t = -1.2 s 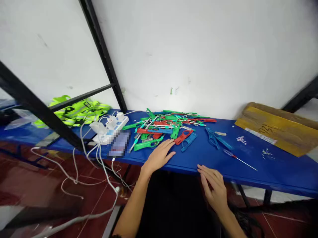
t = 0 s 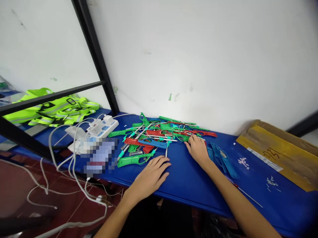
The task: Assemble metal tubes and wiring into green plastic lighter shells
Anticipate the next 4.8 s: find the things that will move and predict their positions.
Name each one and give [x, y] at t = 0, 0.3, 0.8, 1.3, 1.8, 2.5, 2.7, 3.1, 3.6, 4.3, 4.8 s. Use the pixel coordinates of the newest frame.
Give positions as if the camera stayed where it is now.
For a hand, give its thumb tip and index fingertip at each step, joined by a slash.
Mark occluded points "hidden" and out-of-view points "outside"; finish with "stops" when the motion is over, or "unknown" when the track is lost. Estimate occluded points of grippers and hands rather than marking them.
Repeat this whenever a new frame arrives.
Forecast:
metal tube with teal collar and wires: hidden hidden hidden [172, 122] [171, 123] [155, 118] [141, 116] [142, 116] [141, 116] [139, 112] [134, 112]
left hand: [167, 173]/[172, 165] [177, 165]/[183, 152] [175, 142]/[175, 136] [172, 125]/[174, 122] [170, 119]/[170, 114] [156, 111]/[154, 109] [141, 104]/[139, 106] [141, 105]/[140, 106] [138, 105]/[137, 107] [139, 110]/[139, 108] [134, 112]/[133, 109]
right hand: [185, 141]/[187, 142] [185, 144]/[184, 138] [180, 137]/[183, 131] [179, 145]/[183, 143] [174, 155]/[174, 134] [178, 141]/[174, 145] [179, 138]/[177, 145] [185, 135]/[183, 134] [161, 152]/[157, 146] [150, 147]/[147, 140] [173, 137]/[174, 137]

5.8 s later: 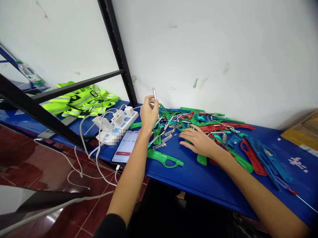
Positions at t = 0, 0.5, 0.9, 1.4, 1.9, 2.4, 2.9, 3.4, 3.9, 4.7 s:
metal tube with teal collar and wires: [156, 103] [157, 103] [171, 120] [177, 130] [177, 133] stops
left hand: [158, 101]/[157, 98] [160, 101]/[158, 98] [178, 121]/[177, 118] [183, 128]/[184, 125] [182, 134]/[183, 129] [181, 134]/[182, 130] [171, 124]/[171, 122] [164, 115]/[162, 112] [165, 116]/[163, 112] [168, 114]/[166, 110]
right hand: [180, 143]/[177, 139] [180, 140]/[174, 138] [185, 141]/[185, 144] [182, 141]/[182, 143] [195, 137]/[195, 140] [204, 131]/[203, 133] [200, 133]/[201, 135] [198, 132]/[196, 134] stops

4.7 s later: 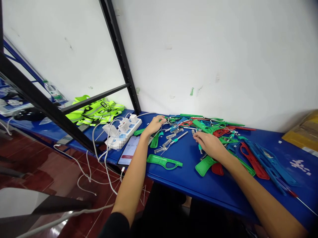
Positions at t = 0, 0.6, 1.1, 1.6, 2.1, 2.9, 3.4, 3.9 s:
left hand: [168, 120]/[167, 117] [154, 106]/[158, 108] [165, 119]/[167, 110] [170, 129]/[168, 122] [172, 120]/[173, 121] [183, 134]/[182, 129] [182, 131]/[180, 127] [182, 130]/[180, 126]
right hand: [196, 137]/[193, 139] [199, 135]/[194, 130] unknown

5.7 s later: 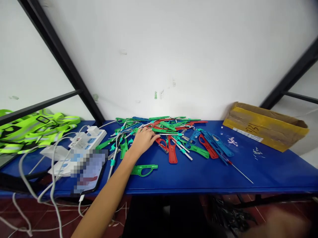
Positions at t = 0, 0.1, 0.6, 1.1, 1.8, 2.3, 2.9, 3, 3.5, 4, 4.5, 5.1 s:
metal tube with wired igniter: hidden hidden hidden hidden hidden hidden [150, 110] [139, 108] [142, 114] [139, 112] [140, 112] [147, 118]
red lighter shell half: [162, 143] [162, 143] [162, 143] [162, 143] [162, 143] [162, 143] [162, 143] [162, 143] [157, 155] [168, 128] [175, 131] [175, 131]
left hand: [159, 135]/[155, 140] [155, 134]/[152, 138] [151, 136]/[154, 134] [153, 136]/[157, 135] [142, 119]/[144, 120] [151, 121]/[153, 123] [153, 118]/[153, 117] [149, 114]/[147, 114] [148, 112]/[147, 114] [141, 110]/[142, 110] [150, 115]/[147, 115] [156, 122]/[153, 120]

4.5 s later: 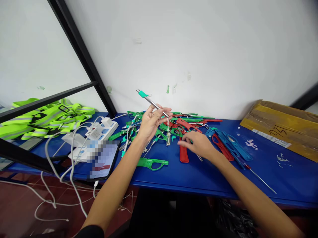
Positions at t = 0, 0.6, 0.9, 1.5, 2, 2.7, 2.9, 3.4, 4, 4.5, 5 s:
metal tube with wired igniter: [154, 104] [161, 111] [160, 113] [163, 115] [162, 130] [157, 149] [158, 147] [154, 148] [157, 148] stops
red lighter shell half: [183, 151] [188, 152] [188, 152] [191, 154] stops
green lighter shell half: [152, 163] [152, 163] [152, 163] [152, 163] [152, 163] [152, 163] [152, 163] [152, 163] [136, 154] [144, 158] [144, 158]
left hand: [165, 108]/[161, 109] [172, 115]/[166, 114] [175, 117]/[169, 117] [176, 119]/[171, 119] [166, 134]/[171, 136] [157, 150]/[160, 149] [160, 154]/[158, 151] [163, 149]/[161, 144] [162, 154]/[165, 154] [173, 141]/[170, 143] [168, 150]/[165, 148]
right hand: [179, 141]/[183, 141] [194, 158]/[188, 156] [189, 157]/[185, 153] [191, 155]/[180, 149] [192, 151]/[196, 154] [184, 156]/[193, 153] [183, 159]/[191, 155] [184, 154]/[187, 154] [184, 150]/[186, 151] [190, 143]/[192, 143] [190, 139]/[190, 138]

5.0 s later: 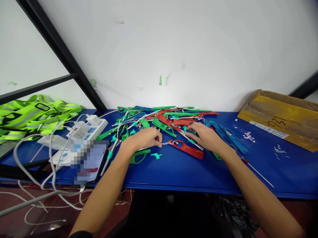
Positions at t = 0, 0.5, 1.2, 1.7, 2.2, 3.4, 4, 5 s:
red lighter shell half: [187, 149] [177, 152] [180, 154] [179, 149] stops
left hand: [162, 147]/[160, 145] [163, 140]/[161, 142] [162, 149]/[163, 145] [163, 153]/[165, 150] [163, 152]/[164, 150] [162, 147]/[164, 148] [166, 143]/[166, 147] [169, 143]/[167, 147]
right hand: [186, 135]/[186, 134] [173, 155]/[175, 149] [176, 145]/[176, 146] [178, 151]/[180, 151] [178, 148]/[178, 148] [177, 144]/[177, 148] [175, 147]/[174, 144] [174, 145]/[173, 147]

